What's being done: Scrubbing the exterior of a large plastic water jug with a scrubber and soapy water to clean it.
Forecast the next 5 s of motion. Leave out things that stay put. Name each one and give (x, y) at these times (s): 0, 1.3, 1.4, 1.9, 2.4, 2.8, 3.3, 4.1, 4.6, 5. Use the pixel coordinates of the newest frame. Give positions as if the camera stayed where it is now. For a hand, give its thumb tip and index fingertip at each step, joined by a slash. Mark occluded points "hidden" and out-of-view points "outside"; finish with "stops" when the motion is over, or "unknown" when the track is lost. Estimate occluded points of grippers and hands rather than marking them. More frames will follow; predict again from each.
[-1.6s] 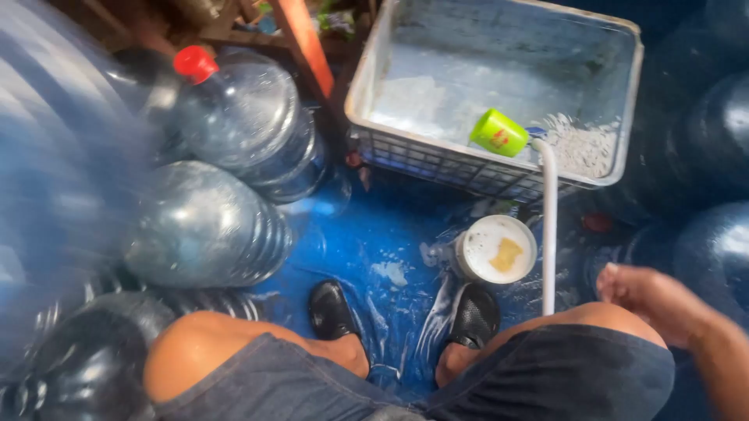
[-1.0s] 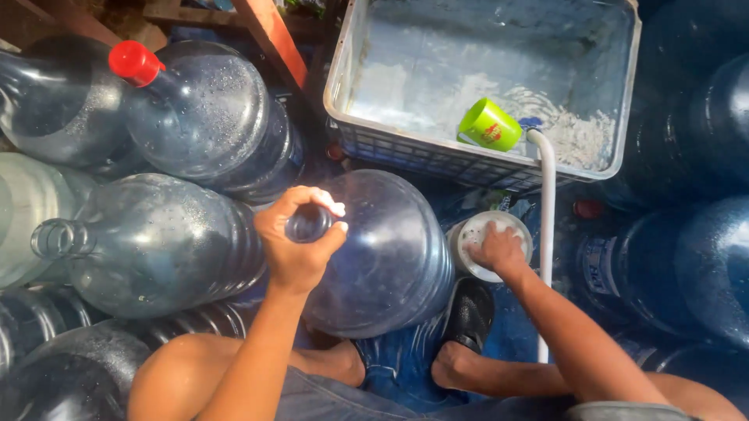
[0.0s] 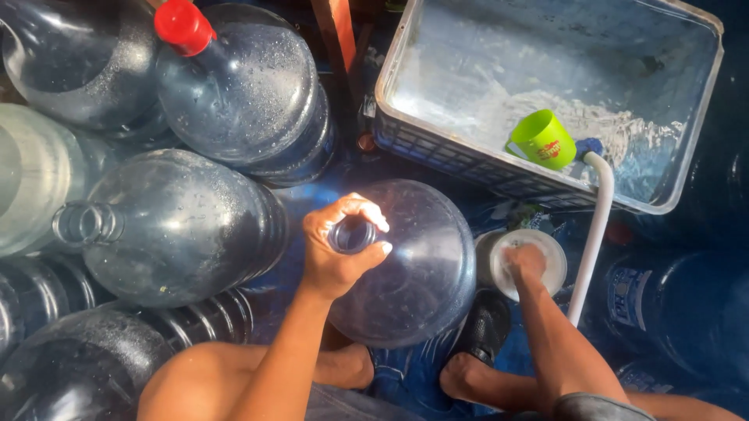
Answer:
large blue plastic water jug: (400, 262) (426, 286) (427, 296) (437, 304) (439, 332) (434, 322) (441, 305) (435, 286) (426, 311) (421, 338)
small brown scrubbing pad: hidden (420, 313) (462, 271) (443, 290) (470, 228) (465, 260) (463, 237) (469, 255) (462, 235) (440, 218)
left hand: (393, 242)/(380, 229) (406, 236)/(402, 229) (414, 238)/(411, 234) (432, 249)/(431, 248) (478, 288)/(466, 279) (466, 261)/(453, 259) (477, 244)/(442, 231) (448, 210)/(418, 201) (436, 261)/(426, 238) (424, 292)/(450, 259)
right hand: (506, 251)/(516, 257) (466, 341)/(425, 315) (490, 318)/(455, 286) (487, 330)/(450, 290) (481, 263)/(451, 226) (470, 295)/(464, 255) (456, 281)/(461, 238) (453, 297)/(457, 252) (482, 275)/(458, 235) (455, 251)/(426, 239)

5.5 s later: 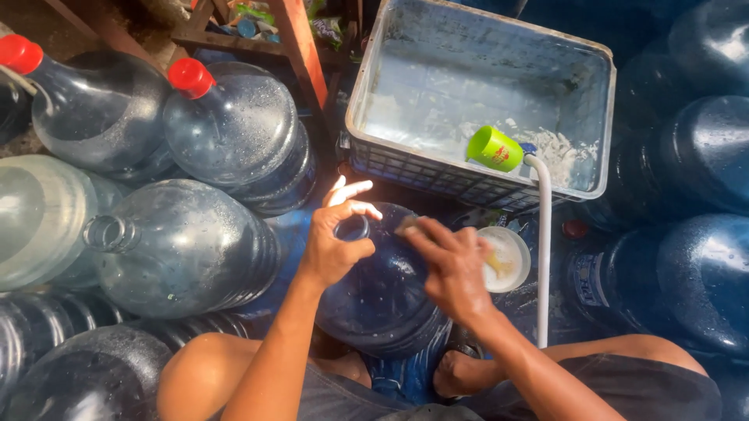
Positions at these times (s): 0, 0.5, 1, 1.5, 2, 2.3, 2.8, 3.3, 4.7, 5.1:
large blue plastic water jug: (382, 281) (380, 282) (388, 262) (388, 251) (383, 266) (380, 271) (376, 268) (383, 262) (394, 270) (398, 308)
small brown scrubbing pad: (408, 227) (392, 278) (484, 244) (476, 215) (402, 222) (398, 220) (378, 279) (407, 219) (390, 287) (408, 226)
left hand: (373, 250)/(383, 221) (374, 244)/(375, 224) (357, 204)/(343, 196) (362, 211)/(352, 207) (354, 207)/(353, 202) (352, 214)/(352, 208) (347, 212)/(342, 209) (354, 204)/(348, 209) (358, 214)/(353, 224) (410, 283)/(397, 281)
right hand: (430, 255)/(407, 229) (430, 296)/(386, 280) (487, 251)/(486, 250) (479, 231)/(478, 215) (427, 263)/(394, 227) (419, 254)/(387, 225) (423, 304)/(376, 268) (422, 256)/(398, 226) (428, 299)/(387, 273) (428, 254)/(398, 229)

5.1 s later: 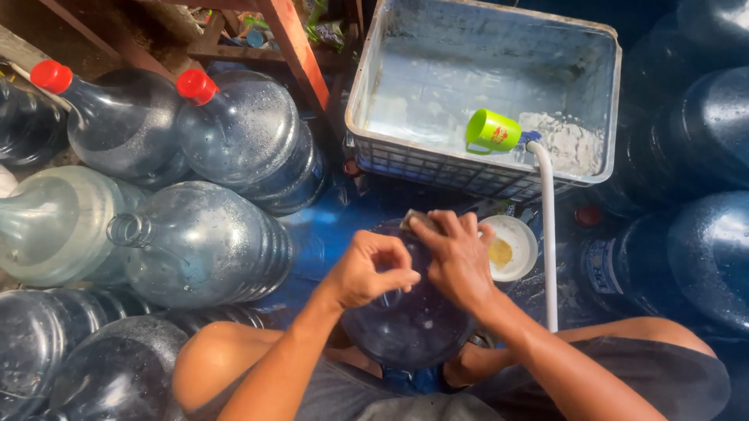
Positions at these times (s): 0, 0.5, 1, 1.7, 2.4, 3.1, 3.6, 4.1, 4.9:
large blue plastic water jug: (406, 302) (403, 267) (379, 240) (373, 259) (379, 254) (379, 260) (378, 253) (368, 251) (378, 258)
small brown scrubbing pad: (415, 222) (428, 234) (402, 248) (396, 205) (402, 244) (415, 229) (395, 272) (417, 259) (423, 226)
left hand: (417, 277)/(404, 276) (377, 221)/(379, 233) (376, 217)/(373, 213) (381, 234)/(378, 234) (385, 234)/(384, 234) (386, 245)/(384, 245) (365, 222)/(367, 221) (358, 216)/(357, 214) (378, 235)/(375, 230)
right hand: (436, 249)/(406, 225) (441, 267)/(424, 235) (417, 269)/(401, 245) (404, 239)/(386, 214) (397, 270)/(396, 241) (435, 254)/(414, 230) (423, 306)/(395, 277) (434, 284)/(413, 261) (438, 258)/(414, 232)

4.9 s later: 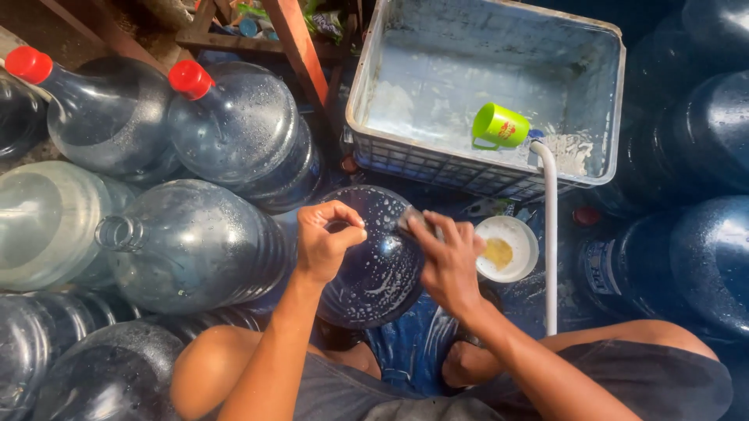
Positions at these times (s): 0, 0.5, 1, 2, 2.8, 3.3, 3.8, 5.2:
large blue plastic water jug: (365, 255) (355, 251) (383, 247) (361, 243) (356, 256) (358, 258) (363, 270) (353, 246)
small brown scrubbing pad: (410, 220) (404, 214) (488, 233) (407, 202) (406, 228) (398, 212) (404, 213) (392, 237)
left hand: (363, 231)/(361, 226) (345, 226)/(340, 223) (391, 241)/(367, 225) (324, 208)/(304, 194) (330, 226)/(314, 207) (325, 214)/(295, 204) (336, 231)/(316, 215) (296, 202)/(267, 197)
right hand: (425, 251)/(401, 226) (412, 242)/(408, 211) (484, 244)/(486, 234) (406, 221)/(410, 197) (407, 250)/(410, 226) (395, 235)/(398, 215) (405, 228)/(406, 217) (387, 262)/(386, 243)

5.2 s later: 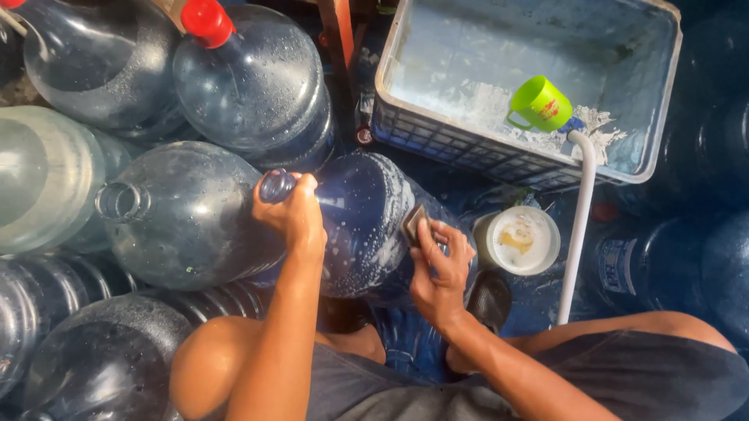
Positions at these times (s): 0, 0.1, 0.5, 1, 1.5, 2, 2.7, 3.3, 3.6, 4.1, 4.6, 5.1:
large blue plastic water jug: (369, 228) (375, 229) (373, 236) (384, 244) (389, 242) (387, 238) (384, 254) (383, 248) (382, 241) (380, 240) (392, 249) (393, 239)
small brown scrubbing pad: (415, 225) (394, 240) (392, 229) (418, 252) (443, 221) (404, 271) (430, 223) (419, 254) (400, 273) (417, 252) (499, 200) (516, 221)
left hand: (311, 177)/(280, 169) (311, 177)/(280, 169) (323, 180)/(291, 166) (335, 196)/(314, 178) (347, 195)/(317, 176) (327, 190)/(307, 177) (335, 204)/(323, 183) (340, 197)/(312, 180) (333, 191)/(305, 176) (327, 186)/(303, 175) (335, 194)/(312, 180) (340, 191)/(307, 166)
right hand: (408, 250)/(409, 231) (398, 261)/(393, 247) (411, 251)/(394, 231) (438, 264)/(419, 246) (452, 249)/(439, 219) (434, 296)/(401, 262) (448, 266)/(425, 227) (445, 279)/(416, 249) (427, 286)/(399, 263) (425, 266)/(412, 247) (503, 232)/(499, 202) (513, 235)/(514, 217)

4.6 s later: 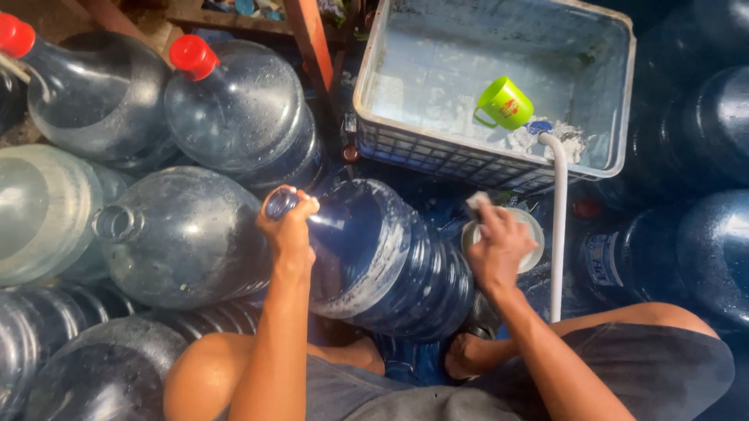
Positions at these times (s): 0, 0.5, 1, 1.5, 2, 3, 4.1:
large blue plastic water jug: (377, 257) (377, 247) (364, 240) (362, 243) (372, 249) (376, 264) (371, 248)
small brown scrubbing pad: (479, 203) (499, 224) (397, 254) (384, 234) (397, 258) (415, 216) (400, 232)
left hand: (318, 207)/(296, 195) (323, 204)/(290, 183) (306, 198)/(283, 188) (319, 200)/(291, 189) (326, 202)/(300, 186) (340, 211)/(323, 195) (324, 196)/(304, 184)
right hand: (486, 235)/(479, 206) (497, 237)/(497, 220) (409, 272)/(397, 247) (414, 266)/(380, 240) (430, 278)/(396, 250) (414, 243)/(416, 213) (409, 250)/(395, 217)

